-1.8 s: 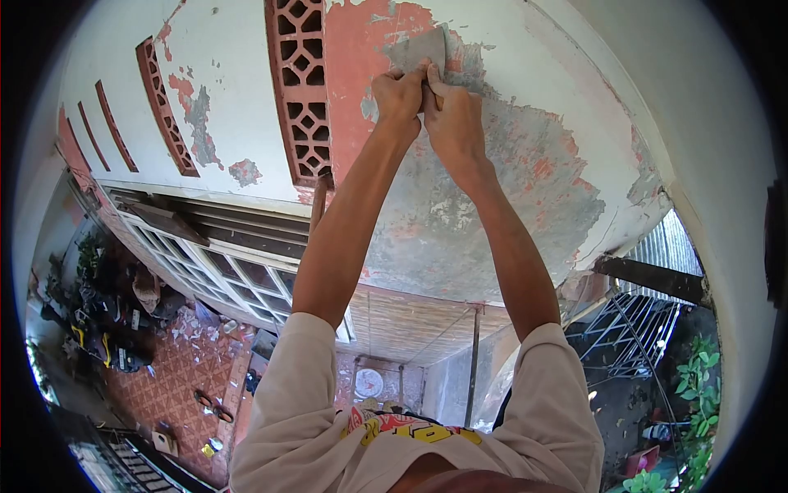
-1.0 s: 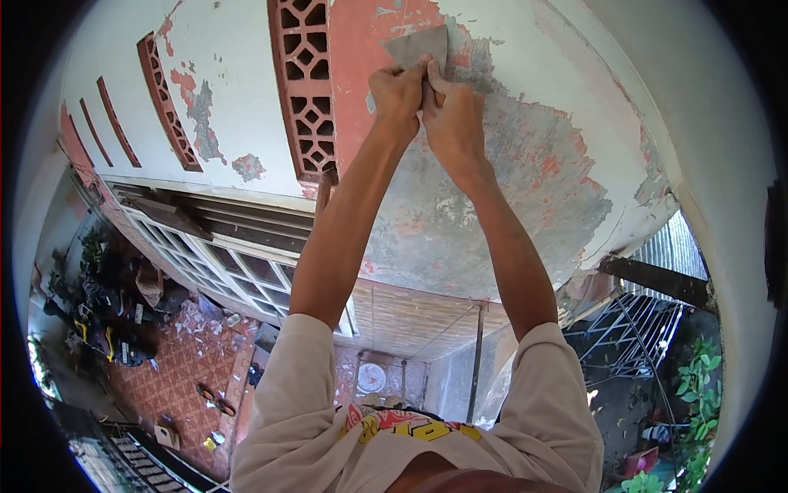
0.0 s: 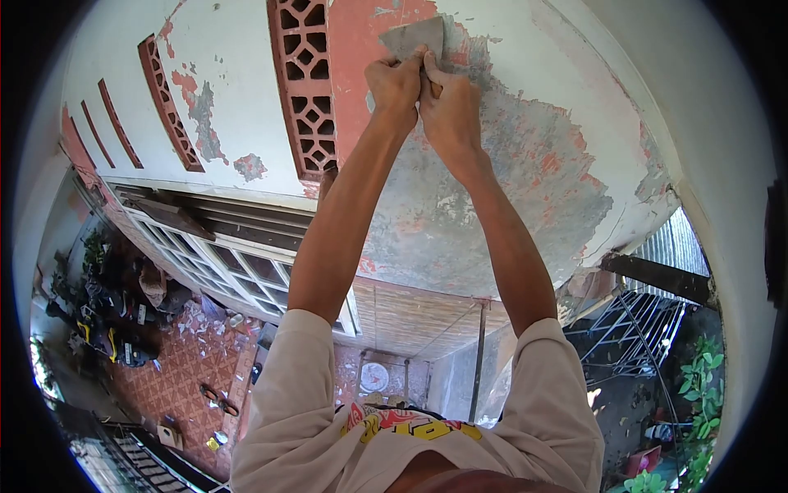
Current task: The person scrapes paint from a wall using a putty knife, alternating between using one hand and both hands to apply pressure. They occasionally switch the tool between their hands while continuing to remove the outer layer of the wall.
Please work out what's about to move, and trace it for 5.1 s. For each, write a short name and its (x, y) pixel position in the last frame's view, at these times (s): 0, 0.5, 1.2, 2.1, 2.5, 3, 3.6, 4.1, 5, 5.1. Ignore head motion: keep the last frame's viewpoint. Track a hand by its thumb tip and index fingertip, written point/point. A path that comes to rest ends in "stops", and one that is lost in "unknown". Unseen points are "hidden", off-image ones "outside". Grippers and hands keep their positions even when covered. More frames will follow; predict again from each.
metal putty knife with wooden handle: (421, 55) (417, 51) (412, 56) (413, 69) (412, 74) (414, 65) (416, 75) (420, 49) stops
left hand: (422, 46)/(420, 64) (417, 42)/(418, 58) (414, 48)/(414, 58) (415, 62)/(416, 73) (415, 65)/(417, 76) (417, 59)/(417, 71) (418, 69)/(418, 82) (424, 40)/(423, 55) (426, 43)/(429, 55) (425, 43)/(430, 54)
right hand: (425, 69)/(423, 75) (421, 65)/(419, 64) (411, 70)/(413, 52) (417, 85)/(417, 69) (414, 91)/(417, 69) (415, 85)/(419, 60) (416, 95)/(422, 71) (420, 63)/(422, 43) (427, 68)/(428, 62) (425, 65)/(425, 58)

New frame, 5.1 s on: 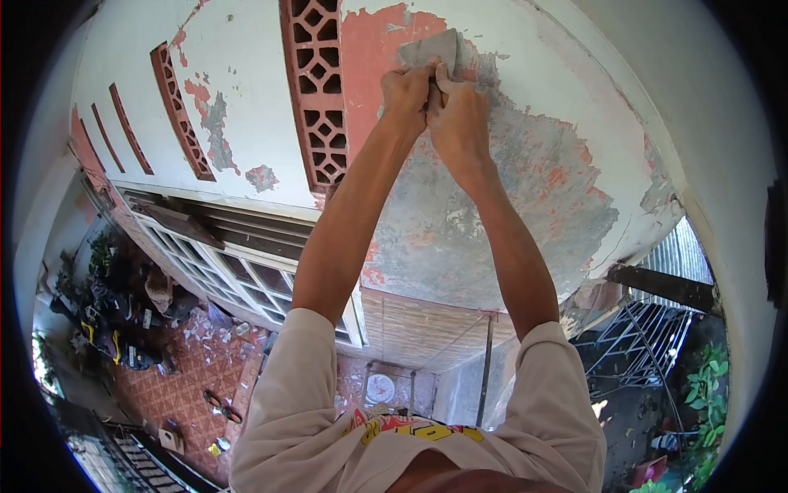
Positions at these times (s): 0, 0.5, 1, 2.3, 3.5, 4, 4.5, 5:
metal putty knife with wooden handle: (435, 67) (441, 85) (444, 80) (443, 70) (447, 73) (444, 232) (451, 248) (445, 248)
left hand: (436, 61)/(440, 71) (439, 77)/(439, 88) (440, 71)/(442, 83) (442, 62)/(441, 75) (445, 62)/(441, 75) (448, 217)/(448, 224) (457, 228)/(457, 237) (453, 233)/(450, 237)
right hand: (436, 82)/(436, 76) (441, 96)/(442, 87) (441, 91)/(442, 83) (442, 82)/(443, 74) (447, 147)/(445, 105) (432, 293)/(429, 273) (483, 293)/(468, 267) (457, 288)/(451, 268)

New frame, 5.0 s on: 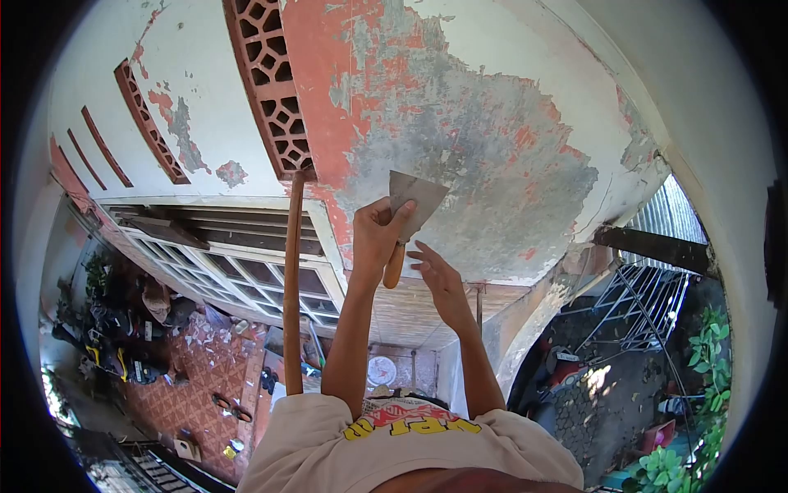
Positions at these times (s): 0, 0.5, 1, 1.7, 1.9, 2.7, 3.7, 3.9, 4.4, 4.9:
metal putty knife with wooden handle: (406, 221) (415, 158) (424, 93) (419, 92) (422, 88) (422, 88) (423, 86) (421, 97) (422, 77) (422, 79)
left hand: (412, 204)/(411, 209) (383, 131)/(375, 129) (431, 90)/(427, 100) (431, 86)/(416, 105) (431, 81)/(414, 101) (432, 82)/(416, 100) (433, 77)/(420, 97) (429, 86)/(417, 106) (433, 70)/(418, 85) (432, 70)/(418, 91)
right hand: (423, 261)/(417, 241) (414, 179)/(404, 169) (422, 115)/(441, 94) (411, 119)/(430, 97) (413, 116)/(432, 94) (414, 113)/(429, 92) (420, 106)/(435, 84) (418, 117)/(434, 93) (417, 98)/(427, 77) (418, 102)/(433, 79)

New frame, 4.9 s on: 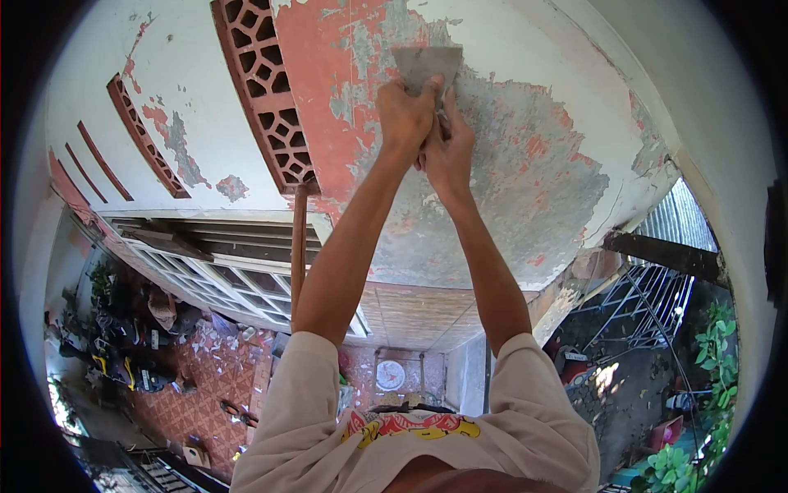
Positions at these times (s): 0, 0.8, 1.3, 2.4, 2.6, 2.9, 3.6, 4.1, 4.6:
metal putty knife with wooden handle: (428, 89) (432, 104) (431, 99) (430, 83) (427, 95) (428, 64) (426, 63) (421, 76) (419, 75)
left hand: (439, 79)/(424, 101) (440, 95)/(429, 117) (438, 90)/(425, 110) (440, 72)/(435, 94) (435, 86)/(429, 105) (437, 54)/(431, 73) (437, 49)/(431, 67) (429, 61)/(422, 83) (430, 61)/(421, 80)
right hand: (426, 114)/(440, 88) (430, 133)/(447, 103) (431, 130)/(446, 100) (435, 109)/(441, 85) (432, 123)/(440, 95) (435, 89)/(439, 67) (433, 86)/(439, 63) (428, 99)/(437, 72) (422, 97)/(436, 69)

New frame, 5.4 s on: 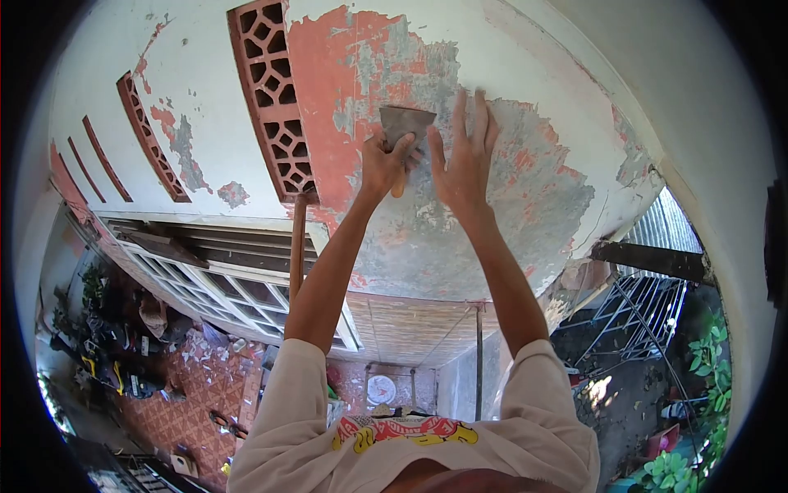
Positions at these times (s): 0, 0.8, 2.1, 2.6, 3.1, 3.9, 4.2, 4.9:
metal putty knife with wooden handle: (405, 141) (401, 142) (415, 191) (393, 216) (391, 227) (446, 177) (451, 143) (455, 131)
left hand: (412, 135)/(411, 139) (412, 137)/(410, 141) (429, 192)/(426, 195) (402, 216)/(401, 218) (399, 222)/(400, 226) (440, 159)/(440, 162) (457, 135)/(452, 142) (457, 121)/(438, 140)
right hand: (434, 131)/(462, 95) (419, 101)/(425, 67) (396, 355)/(389, 327) (369, 327)/(368, 315) (392, 275)/(387, 258) (446, 201)/(462, 176) (451, 170)/(468, 140) (450, 157)/(469, 129)

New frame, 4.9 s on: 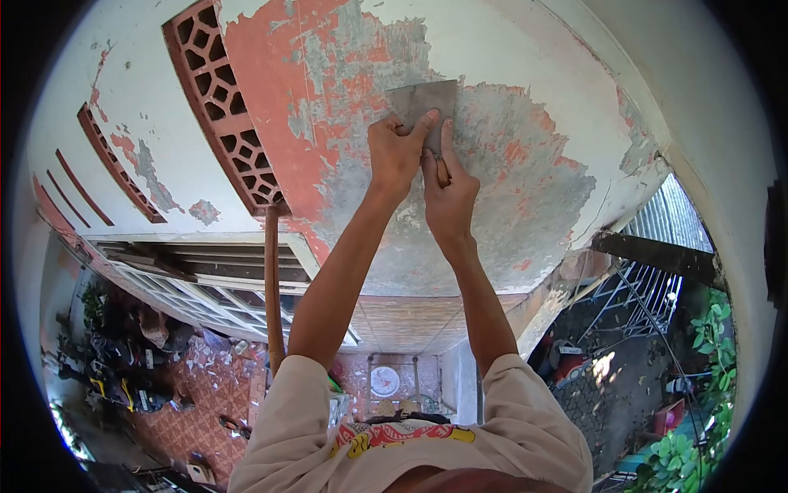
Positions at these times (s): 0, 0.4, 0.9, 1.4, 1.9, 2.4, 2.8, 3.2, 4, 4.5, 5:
metal putty knife with wooden handle: (430, 126) (424, 136) (425, 128) (421, 136) (421, 127) (422, 126) (416, 120) (416, 124) (416, 116) (416, 117) (412, 123)
left hand: (433, 114)/(410, 139) (428, 123)/(413, 144) (433, 110)/(415, 136) (427, 120)/(415, 141) (427, 111)/(413, 134) (425, 110)/(417, 130) (422, 103)/(414, 121) (420, 110)/(408, 129) (420, 100)/(406, 113) (420, 101)/(406, 115) (418, 106)/(409, 114)
right hand: (426, 158)/(447, 123) (421, 165)/(442, 132) (423, 157)/(444, 125) (419, 163)/(438, 130) (419, 158)/(440, 125) (419, 154)/(440, 119) (414, 150)/(437, 115) (414, 154)/(434, 119) stops

